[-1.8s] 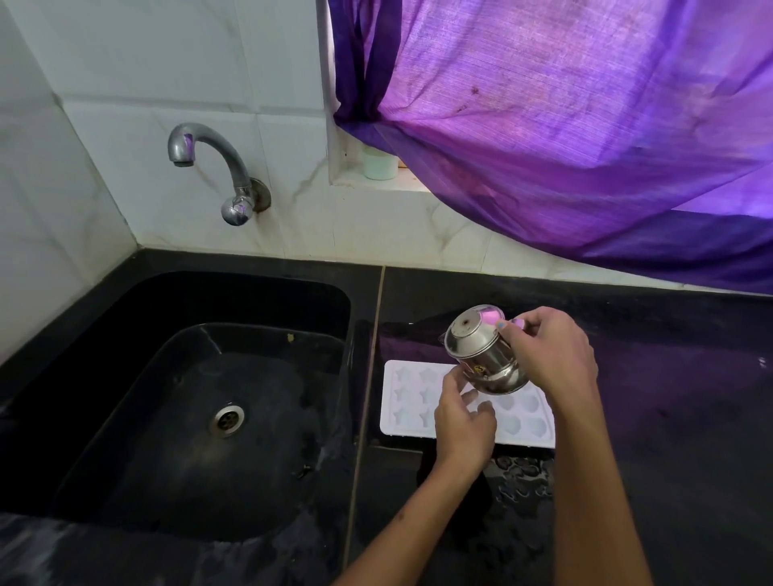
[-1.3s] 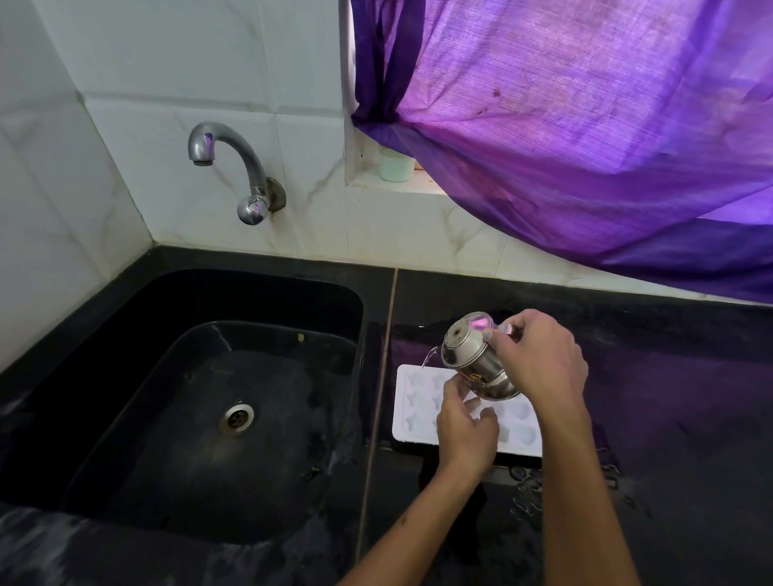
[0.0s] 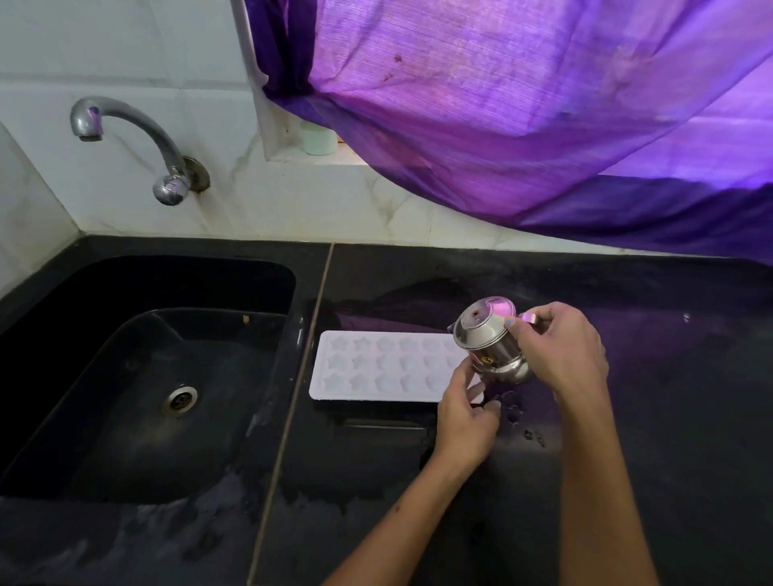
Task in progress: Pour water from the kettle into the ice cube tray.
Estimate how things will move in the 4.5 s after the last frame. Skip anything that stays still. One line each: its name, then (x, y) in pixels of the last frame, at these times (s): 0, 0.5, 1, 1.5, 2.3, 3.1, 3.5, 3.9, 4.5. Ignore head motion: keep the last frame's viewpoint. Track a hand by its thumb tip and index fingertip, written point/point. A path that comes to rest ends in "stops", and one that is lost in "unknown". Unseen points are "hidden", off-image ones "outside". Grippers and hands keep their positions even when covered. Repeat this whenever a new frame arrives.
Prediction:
small steel kettle: (494, 340) (514, 355) (515, 355) (518, 348) (487, 339) (486, 337) (474, 333) (463, 332) (457, 336)
left hand: (490, 407)/(485, 355) (519, 420)/(508, 373) (523, 417)/(515, 375) (519, 406)/(507, 361) (506, 397)/(496, 362) (499, 396)/(480, 358) (489, 394)/(472, 355) (473, 389)/(462, 356) (466, 397)/(453, 358)
right hand: (511, 315)/(519, 317) (525, 325)/(534, 325) (529, 327)/(537, 324) (530, 321)/(538, 330) (498, 316)/(500, 313) (495, 310)/(503, 317) (480, 308)/(488, 311) (469, 305)/(479, 303) (464, 309)/(473, 311)

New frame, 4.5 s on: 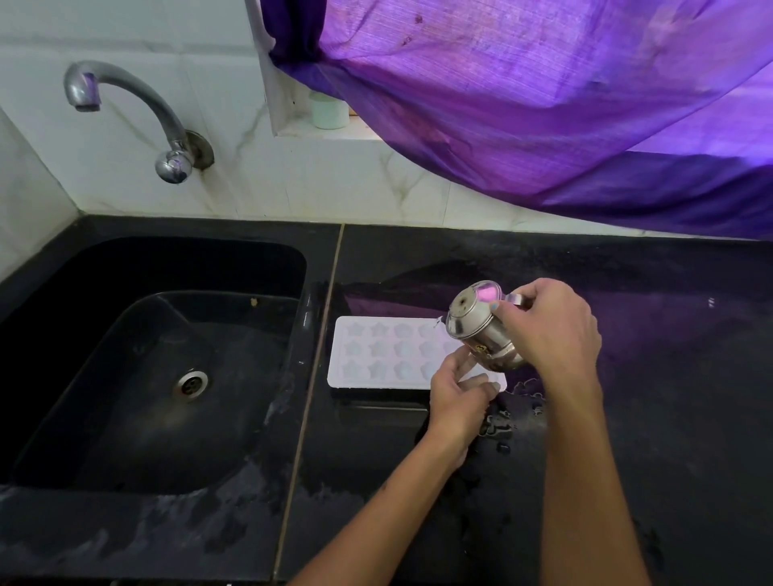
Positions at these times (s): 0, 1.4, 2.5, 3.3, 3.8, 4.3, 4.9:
small steel kettle: (486, 325) (460, 317) (432, 309) (427, 309) (400, 307) (398, 310) (426, 308)
left hand: (494, 388)/(478, 347) (483, 377)/(461, 339) (453, 370)/(433, 332) (430, 364)/(414, 327) (418, 365)/(403, 329) (418, 366)/(403, 333) (437, 366)/(412, 325)
right hand: (496, 297)/(505, 299) (463, 287)/(474, 285) (431, 280)/(442, 279) (438, 276)/(441, 281) (395, 279)/(406, 279) (394, 282)/(407, 279) (432, 280)/(441, 290)

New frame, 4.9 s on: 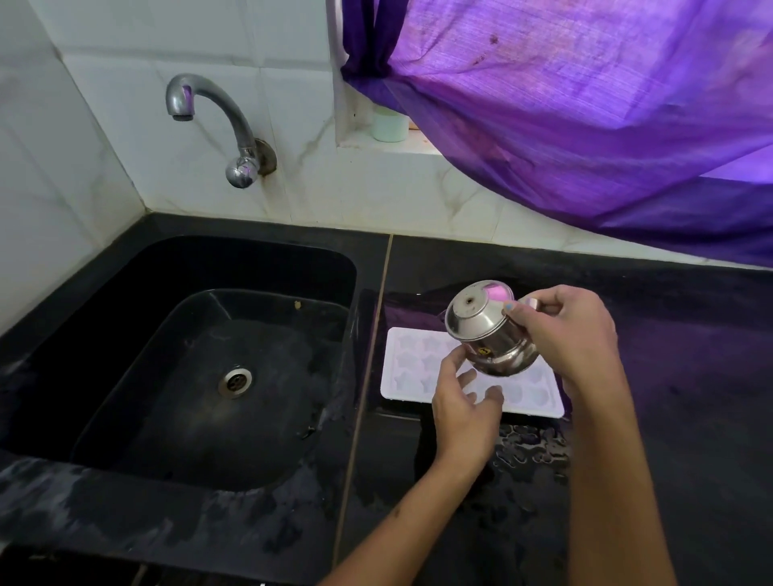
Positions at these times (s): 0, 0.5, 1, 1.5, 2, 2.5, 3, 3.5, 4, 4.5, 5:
small steel kettle: (492, 327) (608, 355) (632, 382) (626, 382) (622, 380) (633, 374) (604, 369) (598, 369) (602, 372) (590, 366) (564, 362)
left hand: (497, 387)/(472, 343) (607, 428)/(585, 371) (651, 458)/(620, 402) (643, 456)/(608, 404) (637, 454)/(609, 402) (632, 440)/(605, 389) (616, 436)/(594, 390) (620, 438)/(589, 392) (620, 439)/(593, 392) (608, 431)/(581, 385) (590, 425)/(562, 385)
right hand: (503, 301)/(512, 312) (628, 332)/(642, 339) (644, 358)/(660, 361) (637, 358)/(654, 357) (631, 356)/(649, 356) (646, 350)/(664, 357) (614, 344)/(631, 345) (609, 344)/(624, 342) (614, 348)/(624, 346) (599, 339)/(616, 340) (576, 342)/(586, 341)

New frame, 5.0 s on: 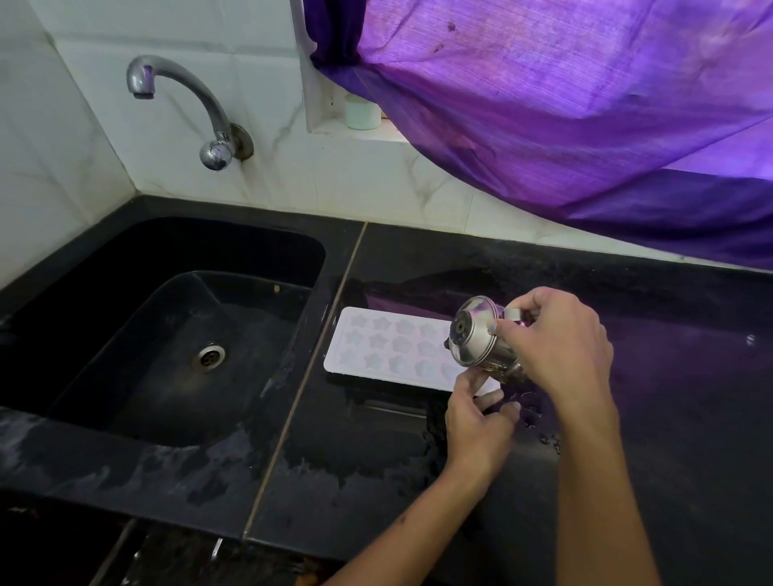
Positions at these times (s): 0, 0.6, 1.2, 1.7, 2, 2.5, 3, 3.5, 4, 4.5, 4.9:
small steel kettle: (489, 338) (486, 338) (467, 337) (453, 332) (448, 331) (450, 331) (423, 326) (414, 325) (414, 320) (390, 317) (390, 317)
left hand: (513, 402)/(493, 364) (509, 403)/(488, 363) (492, 401)/(474, 359) (481, 396)/(462, 359) (474, 393)/(459, 359) (461, 393)/(451, 352) (445, 389)/(438, 357) (441, 386)/(433, 358) (430, 380)/(420, 348) (413, 374)/(406, 350) (415, 374)/(407, 352)
right hand: (494, 317)/(503, 316) (491, 315)/(501, 314) (471, 315)/(482, 315) (453, 310)/(461, 305) (451, 308)/(458, 302) (458, 304)/(464, 304) (423, 304)/(426, 299) (415, 301)/(420, 294) (416, 295)/(422, 301) (385, 294)/(391, 290) (384, 295)/(391, 291)

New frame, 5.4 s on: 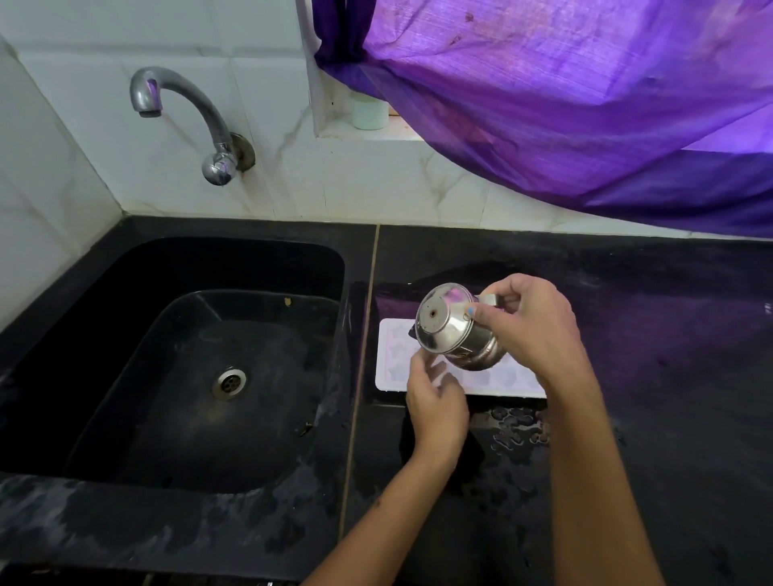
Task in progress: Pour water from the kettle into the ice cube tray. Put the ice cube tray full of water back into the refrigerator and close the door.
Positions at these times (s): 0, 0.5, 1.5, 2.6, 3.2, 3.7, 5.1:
small steel kettle: (459, 326) (454, 278) (446, 237) (442, 238) (442, 238) hidden hidden
white ice cube tray: (460, 358) (460, 358) (460, 358) (461, 358) (373, 377) outside hidden
left hand: (446, 374)/(441, 341) (415, 297)/(416, 260) (423, 230)/(413, 221) (375, 349)/(380, 349) (270, 422)/(279, 406) outside unknown
right hand: (471, 308)/(480, 307) (482, 271)/(482, 273) (468, 230)/(465, 231) (545, 339)/(542, 357) (459, 321)/(455, 342) (157, 501)/(188, 535) unknown

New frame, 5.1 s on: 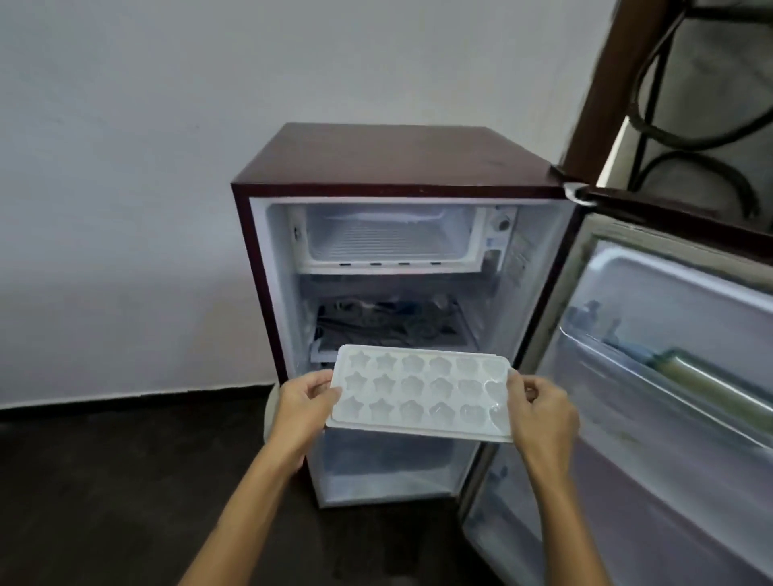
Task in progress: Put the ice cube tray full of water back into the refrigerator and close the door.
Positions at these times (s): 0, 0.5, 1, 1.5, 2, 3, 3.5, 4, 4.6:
white ice cube tray: (423, 391) (395, 271) (390, 242) stops
maroon refrigerator door: (664, 423) (664, 423) (664, 423) (664, 423) (664, 423) (664, 423) (664, 423) outside (627, 520)
left hand: (338, 388)/(350, 373) (331, 268)/(334, 263) (350, 235)/(339, 246) (345, 237)/(335, 236) (378, 276)/(370, 274) (740, 526)/(723, 513) outside outside unknown
right hand: (517, 371)/(513, 381) (458, 256)/(460, 274) (441, 230)/(442, 239) (436, 227)/(439, 233) (445, 250)/(454, 249) outside unknown

